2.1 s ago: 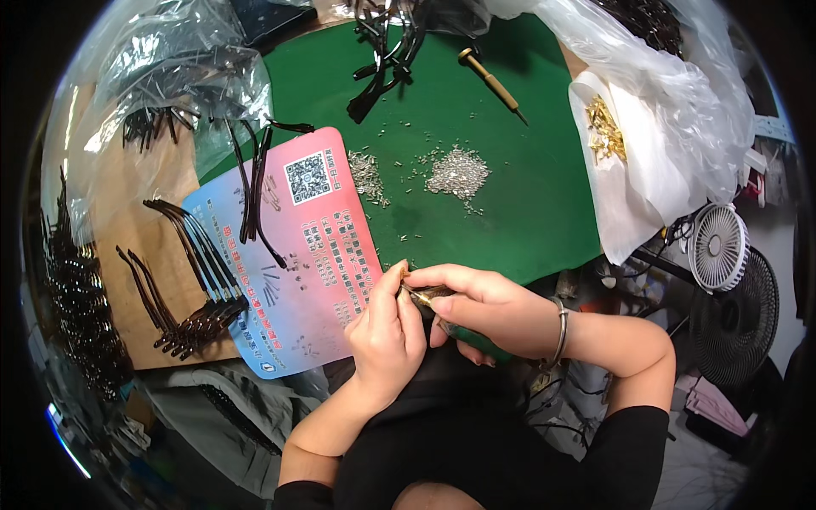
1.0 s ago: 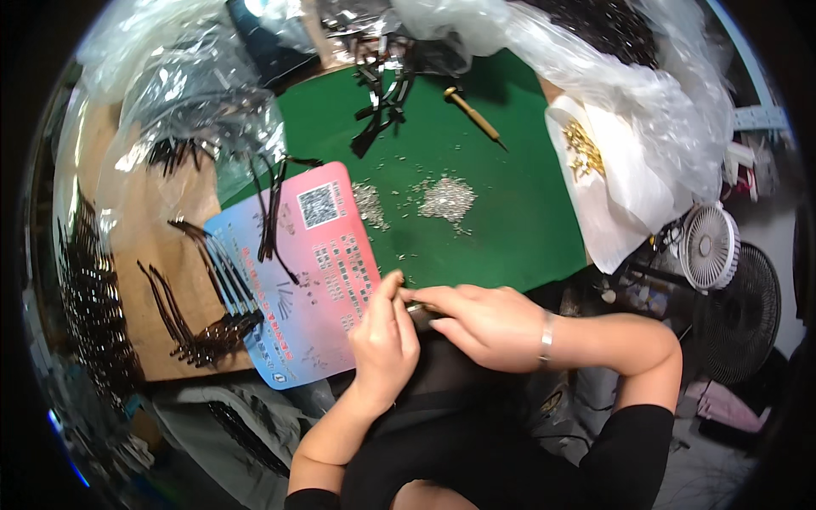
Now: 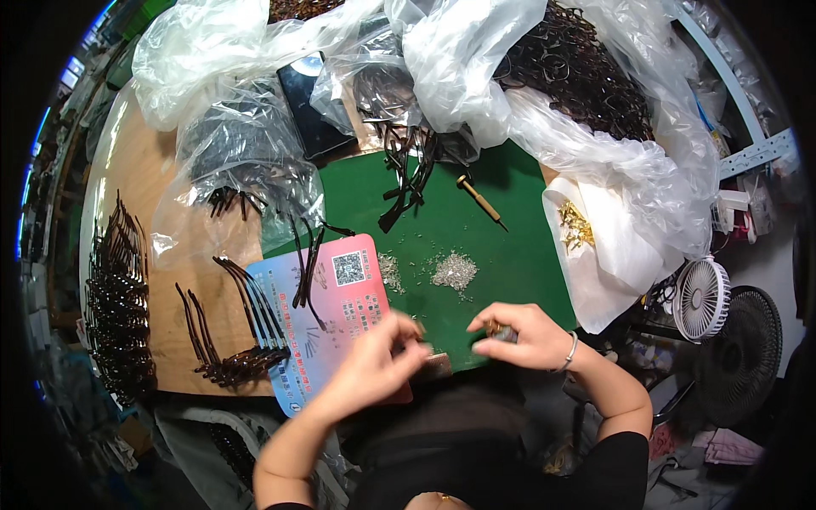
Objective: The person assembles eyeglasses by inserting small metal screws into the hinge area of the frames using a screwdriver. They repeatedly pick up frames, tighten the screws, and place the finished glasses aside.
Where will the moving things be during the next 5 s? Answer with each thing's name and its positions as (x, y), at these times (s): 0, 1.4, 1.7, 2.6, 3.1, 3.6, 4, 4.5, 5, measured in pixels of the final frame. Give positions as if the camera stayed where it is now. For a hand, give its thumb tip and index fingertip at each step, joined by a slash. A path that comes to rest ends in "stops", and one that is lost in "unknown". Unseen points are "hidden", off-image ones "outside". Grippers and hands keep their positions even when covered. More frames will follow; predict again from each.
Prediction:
green-handled electric screwdriver: (501, 333) (580, 223) (492, 339) (480, 338) (507, 314) (468, 334) (432, 350) (455, 367) (428, 348)
dark temple arm with gold trim: hidden (420, 355) (447, 363) (425, 364) (408, 357) (394, 353) (404, 344) (405, 343) (405, 337)
left hand: (423, 346)/(415, 339) (425, 355)/(434, 334) (442, 367)/(453, 346) (421, 368)/(434, 342) (410, 352)/(417, 331) (405, 349)/(411, 330) (407, 346)/(410, 325) stops
right hand: (476, 352)/(475, 330) (570, 230)/(575, 233) (473, 355)/(478, 352) (474, 355)/(473, 321) (494, 329)/(482, 300) (486, 332)/(472, 308) (436, 361)/(424, 343) (430, 340)/(413, 343) (427, 355)/(415, 339)

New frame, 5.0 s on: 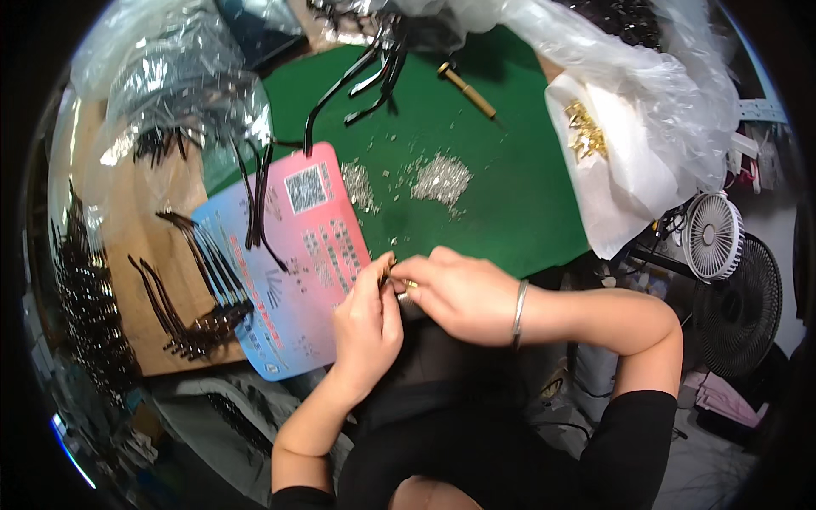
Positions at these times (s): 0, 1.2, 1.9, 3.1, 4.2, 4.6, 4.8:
green-handled electric screwdriver: (414, 286) (584, 30) (643, 6) (436, 312) (467, 256) (464, 254) (458, 256)
dark eyeglass front frame: hidden hidden hidden (392, 310) (387, 339) stops
dark temple arm with gold trim: hidden (371, 345) (375, 335) (375, 321) (379, 338) stops
dark temple arm with gold trim: (384, 275) (342, 301) (312, 316) (300, 301) (340, 339) (339, 336) (336, 332)
left hand: (384, 283)/(385, 253) (362, 283)/(359, 279) (348, 277)/(345, 272) (353, 261)/(352, 255) (363, 290)/(367, 274) (364, 282)/(368, 271) (364, 283)/(367, 270)
right hand: (414, 295)/(397, 276) (582, 38)/(585, 39) (615, 8)/(623, 11) (426, 325)/(409, 307) (459, 275)/(429, 244) (460, 271)/(429, 239) (453, 270)/(423, 241)

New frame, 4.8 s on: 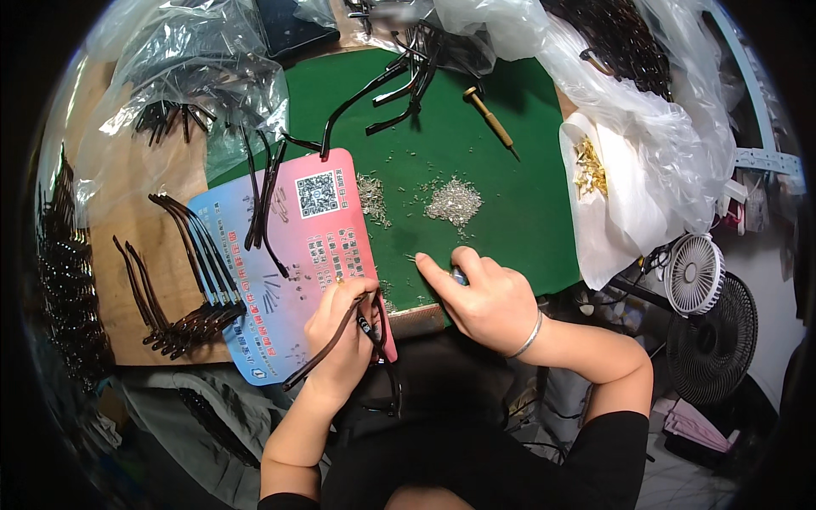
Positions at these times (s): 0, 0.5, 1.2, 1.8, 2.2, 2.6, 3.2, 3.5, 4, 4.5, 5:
green-handled electric screwdriver: (459, 277) (450, 276) (420, 293) (415, 287) (461, 268) (456, 267) (464, 275) (459, 276) (428, 322) (432, 323) (425, 318)
dark eyeglass front frame: (386, 351) (379, 349) (374, 348) (378, 347) (359, 292) (359, 289) (342, 267) (341, 268) (348, 265) stops
dark temple arm with gold trim: (377, 347) (371, 350) (364, 350) (368, 347) (333, 293) (330, 347) (329, 417) (331, 407) (333, 396) (369, 422) (358, 420)
dark temple arm with gold trim: (331, 342) (313, 331) (295, 294) (301, 301) (303, 252) (304, 255) (261, 222) (253, 218) (255, 209) (257, 213) (253, 207)
left hand: (363, 294)/(368, 282) (367, 293)/(369, 284) (363, 290)/(365, 281) (361, 288)/(363, 278) (319, 258)/(320, 224) (375, 351)/(375, 344) (378, 348)/(377, 342) (378, 347)/(375, 339) (375, 334)/(369, 332) (375, 336)/(374, 336) (370, 338)/(372, 335)
right hand: (452, 289)/(427, 259) (441, 296)/(408, 272) (418, 309)/(396, 289) (414, 301)/(393, 276) (444, 299)/(429, 254) (447, 283)/(422, 255) (449, 294)/(420, 263) (445, 297)/(420, 265) (428, 343)/(395, 331) (428, 341)/(391, 329) (424, 340)/(413, 323)

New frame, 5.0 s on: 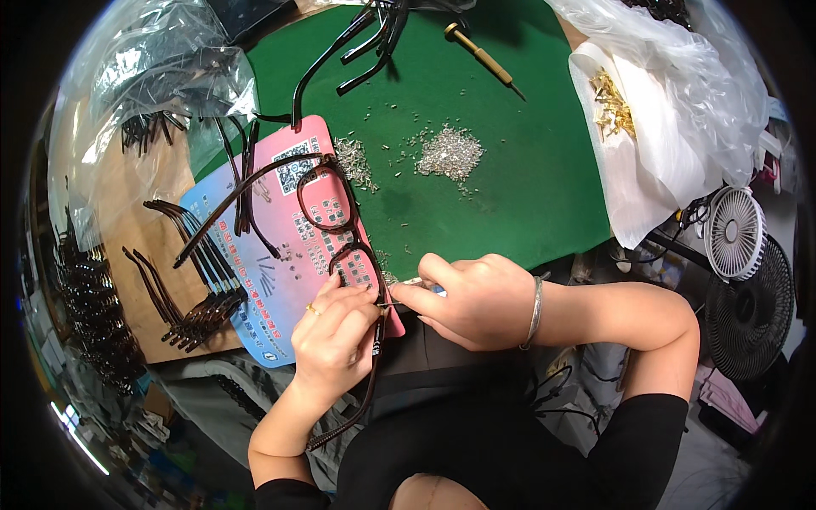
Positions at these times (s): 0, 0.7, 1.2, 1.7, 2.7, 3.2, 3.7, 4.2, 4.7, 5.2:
green-handled electric screwdriver: (433, 288) (433, 289) (434, 285) (437, 285) (443, 226) (479, 239) (469, 241) (466, 240) (442, 279) (425, 289)
dark eyeglass front frame: (344, 236) (342, 237) (342, 236) (340, 234) (328, 232) (337, 233) (343, 238) stops
dark temple arm with gold trim: (365, 402) (340, 385) (335, 369) (421, 373) (413, 371) (363, 379) (375, 374) (368, 374) (363, 389) (358, 384)
dark temple arm with gold trim: (237, 194) (233, 192) (233, 193) (208, 205) (233, 197) (252, 201) (271, 213) (262, 202) (255, 205) (242, 202)
left hand: (376, 313)/(376, 310) (387, 312)/(376, 304) (385, 309)/(378, 304) (380, 314)/(382, 306) (369, 306)/(372, 299) (384, 306)/(375, 305) (397, 308)/(384, 307) (390, 304)/(379, 307) (375, 308)/(375, 308) (380, 306)/(372, 311)
right hand: (434, 312)/(419, 294) (434, 313)/(416, 292) (433, 312)/(423, 294) (437, 315)/(419, 292) (433, 255)/(406, 208) (465, 266)/(439, 229) (459, 263)/(430, 228) (460, 261)/(427, 225) (443, 303)/(399, 289) (435, 305)/(395, 291)

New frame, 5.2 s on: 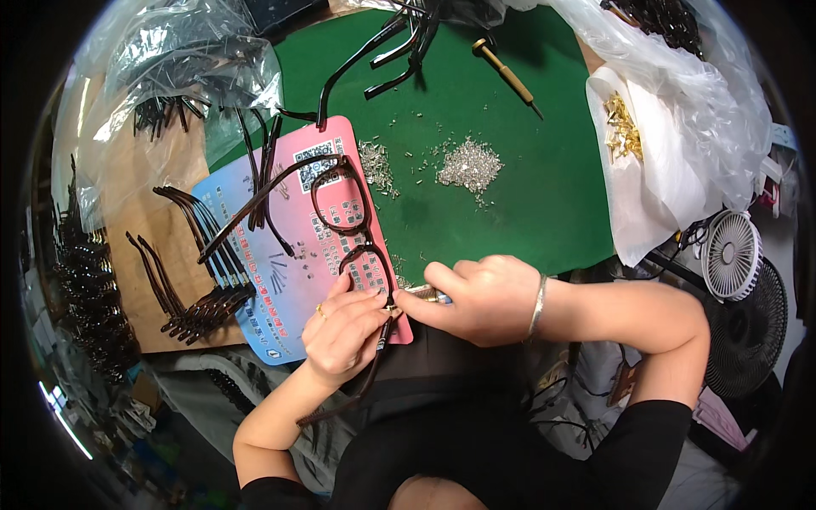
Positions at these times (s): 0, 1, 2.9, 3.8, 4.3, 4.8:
green-handled electric screwdriver: (436, 296) (467, 265) (491, 243) (605, 135) (648, 169) (490, 276)
dark eyeglass front frame: (357, 238) (208, 492) hidden hidden hidden hidden
dark temple arm with gold trim: (363, 386) (237, 461) hidden hidden hidden hidden
dark temple arm with gold trim: (258, 196) (153, 459) hidden hidden hidden hidden
dark curved temple arm: (268, 217) (268, 217) (244, 140) (365, 228) (447, 288) (444, 310)
left hand: (388, 310)/(382, 314) (179, 484)/(201, 474) (288, 154)/(273, 139) (381, 272)/(394, 243) (443, 301)/(454, 270) (443, 320)/(453, 299)
right hand: (444, 311)/(407, 296) (467, 282)/(449, 247) (476, 256)/(466, 232) (605, 158)/(613, 145) (626, 181)/(625, 174) (451, 298)/(463, 279)

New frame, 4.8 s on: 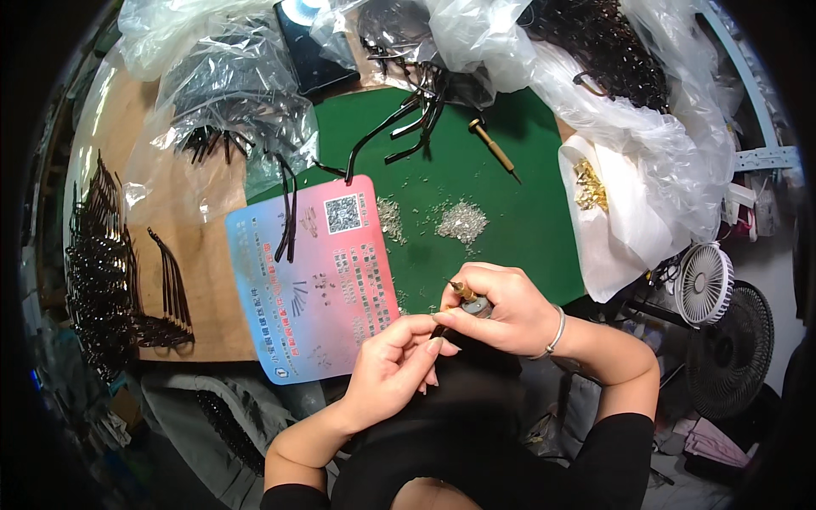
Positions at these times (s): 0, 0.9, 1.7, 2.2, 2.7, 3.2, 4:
green-handled electric screwdriver: (473, 303) (485, 297) (504, 265) (455, 319) (438, 318) (444, 318) (457, 317)
dark curved temple arm: (436, 335) (418, 338) (404, 321) (411, 313) (412, 306) (415, 305) hidden
left hand: (435, 340)/(443, 325) (417, 339)/(430, 318) (405, 321)/(413, 302) (412, 315)/(415, 295) (413, 311)/(414, 290) stops
right hand: (443, 319)/(452, 307) (471, 315)/(471, 286) (493, 280)/(479, 247) (470, 327)/(447, 301) (450, 335)/(434, 313) (441, 318)/(425, 299) (450, 335)/(431, 302)

